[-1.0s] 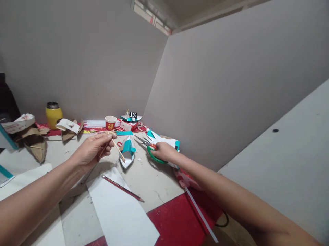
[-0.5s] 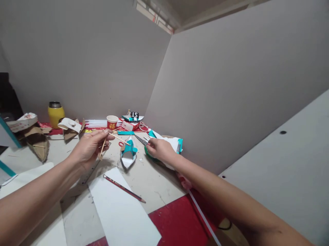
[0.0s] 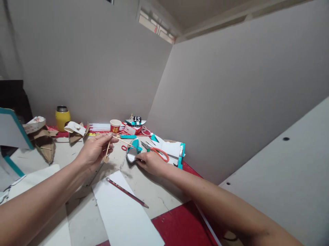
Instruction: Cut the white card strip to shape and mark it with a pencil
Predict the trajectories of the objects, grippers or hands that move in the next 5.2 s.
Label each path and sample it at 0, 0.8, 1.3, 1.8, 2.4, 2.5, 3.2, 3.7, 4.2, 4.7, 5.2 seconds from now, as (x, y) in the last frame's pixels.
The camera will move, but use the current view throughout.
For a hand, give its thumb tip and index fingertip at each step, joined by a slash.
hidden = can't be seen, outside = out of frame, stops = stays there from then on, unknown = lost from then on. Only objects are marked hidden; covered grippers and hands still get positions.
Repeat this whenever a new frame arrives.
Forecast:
teal and white model boat: (134, 151) (128, 142) (135, 140) (134, 138) (131, 134) stops
small wooden oar with red blade: (108, 150) (108, 151) (107, 151) (103, 148) (108, 151) (108, 150) (79, 130) (81, 136) (94, 129) (94, 131) (93, 134)
small wooden oar with red blade: (127, 143) (125, 144) (124, 144) (122, 139) (124, 143) (125, 142) (100, 103) (106, 112) (108, 109) (109, 111) (111, 115)
left hand: (112, 135)/(115, 136) (116, 136)/(117, 137) (115, 135)/(114, 137) (111, 132)/(111, 134) (116, 135)/(116, 136) (117, 132)/(116, 134) (90, 105)/(97, 98) (99, 117)/(105, 106) (102, 115)/(105, 105) (106, 118)/(107, 114) (107, 118)/(111, 118)
right hand: (139, 161)/(135, 162) (130, 151)/(134, 148) (143, 140)/(144, 140) unknown

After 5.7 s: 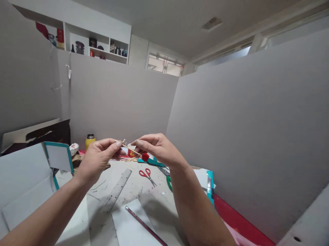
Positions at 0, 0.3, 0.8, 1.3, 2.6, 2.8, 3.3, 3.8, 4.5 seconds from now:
small wooden oar with red blade: (118, 149) (121, 149) (121, 150) (117, 163) (121, 155) (122, 154) (126, 146) (127, 146) (127, 153)
small wooden oar with red blade: (135, 152) (130, 151) (128, 151) (136, 157) (133, 162) (136, 158) (143, 143) (144, 143) (141, 145)
left hand: (123, 143)/(123, 147) (126, 145)/(126, 153) (125, 146)/(125, 154) (128, 149)/(126, 157) (129, 149)/(128, 153) (126, 145)/(129, 150) (123, 146)/(122, 143) (125, 152)/(125, 151) (127, 157)/(124, 162)
right hand: (134, 143)/(132, 150) (125, 153)/(133, 160) (125, 153)/(132, 160) (126, 150)/(132, 157) (123, 156)/(129, 149) (126, 152)/(131, 149) (138, 141)/(142, 141) (140, 141)/(143, 141) (137, 141)/(139, 145)

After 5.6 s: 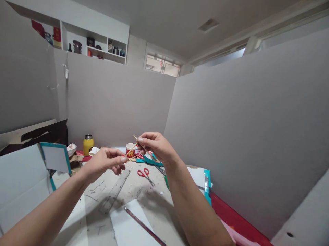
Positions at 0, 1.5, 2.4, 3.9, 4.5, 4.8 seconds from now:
small wooden oar with red blade: (129, 152) (126, 169) (136, 186) (138, 193) (147, 206) (148, 205)
small wooden oar with red blade: (140, 145) (137, 169) (148, 184) (156, 191) (165, 205) (166, 204)
pink hot glue gun: (235, 234) hidden hidden hidden (206, 211) (201, 210)
left hand: (128, 158)/(126, 163) (132, 158)/(132, 152) (145, 173)/(139, 178) (150, 176)/(145, 182) (158, 190)/(155, 197) (160, 190)/(157, 196)
right hand: (137, 139)/(139, 144) (129, 165)/(129, 165) (140, 180)/(143, 180) unknown

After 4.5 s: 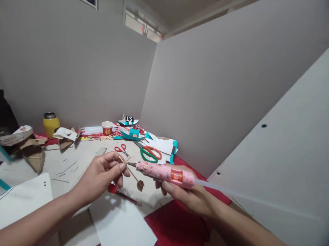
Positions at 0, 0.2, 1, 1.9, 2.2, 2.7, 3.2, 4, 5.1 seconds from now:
small wooden oar with red blade: (116, 180) (116, 180) (115, 176) (115, 176) (117, 181) (118, 182) (116, 181) (116, 177) (115, 173)
small wooden oar with red blade: (134, 175) (134, 175) (134, 170) (130, 167) (130, 168) (129, 165) (130, 167) (128, 166) (127, 170)
pink hot glue gun: (167, 174) (163, 173) hidden hidden (177, 174) stops
left hand: (127, 163)/(125, 170) (129, 163)/(126, 169) (126, 160)/(125, 163) (124, 158)/(120, 154) (126, 162)/(122, 157) (128, 164)/(124, 154) (127, 165)/(126, 150) (122, 165)/(122, 142) (126, 163)/(124, 169)
right hand: (163, 182)/(147, 183) (159, 181)/(153, 190) unknown

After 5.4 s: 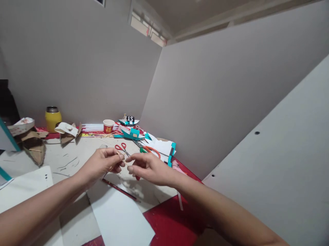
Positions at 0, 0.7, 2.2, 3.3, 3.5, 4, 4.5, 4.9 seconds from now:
small wooden oar with red blade: (109, 169) (115, 174) (118, 174) (118, 174) (117, 173) (116, 153) (119, 165) (121, 170)
small wooden oar with red blade: (131, 167) (131, 173) (135, 170) (134, 167) (133, 168) (136, 172) (133, 161) (136, 158)
left hand: (129, 156)/(124, 163) (128, 161)/(123, 168) (129, 166)/(127, 166) (128, 159)/(128, 166) (128, 159)/(125, 167) (124, 150)/(122, 153) (129, 159)/(126, 162) (115, 153)/(111, 157)
right hand: (128, 168)/(125, 167) (124, 158)/(127, 161) (126, 166)/(129, 169) (125, 164)/(129, 164) (125, 164)/(129, 164) (129, 166)/(130, 166) (127, 155)/(131, 155) (131, 156)/(136, 156)

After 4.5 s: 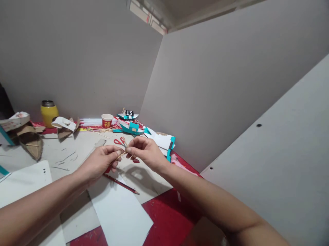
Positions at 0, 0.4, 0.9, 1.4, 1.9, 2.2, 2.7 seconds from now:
small wooden oar with red blade: (117, 159) (119, 164) (120, 167) (117, 163) (118, 165) (120, 168) (116, 163)
small wooden oar with red blade: (132, 154) (135, 151) (136, 152) (134, 147) (132, 153) (130, 159) (132, 158)
left hand: (127, 152)/(124, 156) (113, 147)/(109, 151) (125, 153)/(125, 153) (128, 156)/(125, 156) (129, 157)/(128, 159) (131, 156)/(127, 164) (127, 150)/(123, 157)
right hand: (125, 148)/(129, 149) (129, 149)/(134, 150) (129, 152)/(135, 152) (133, 151)/(133, 152) (130, 157)/(130, 161) (129, 160)/(130, 165) (183, 166)/(180, 165)

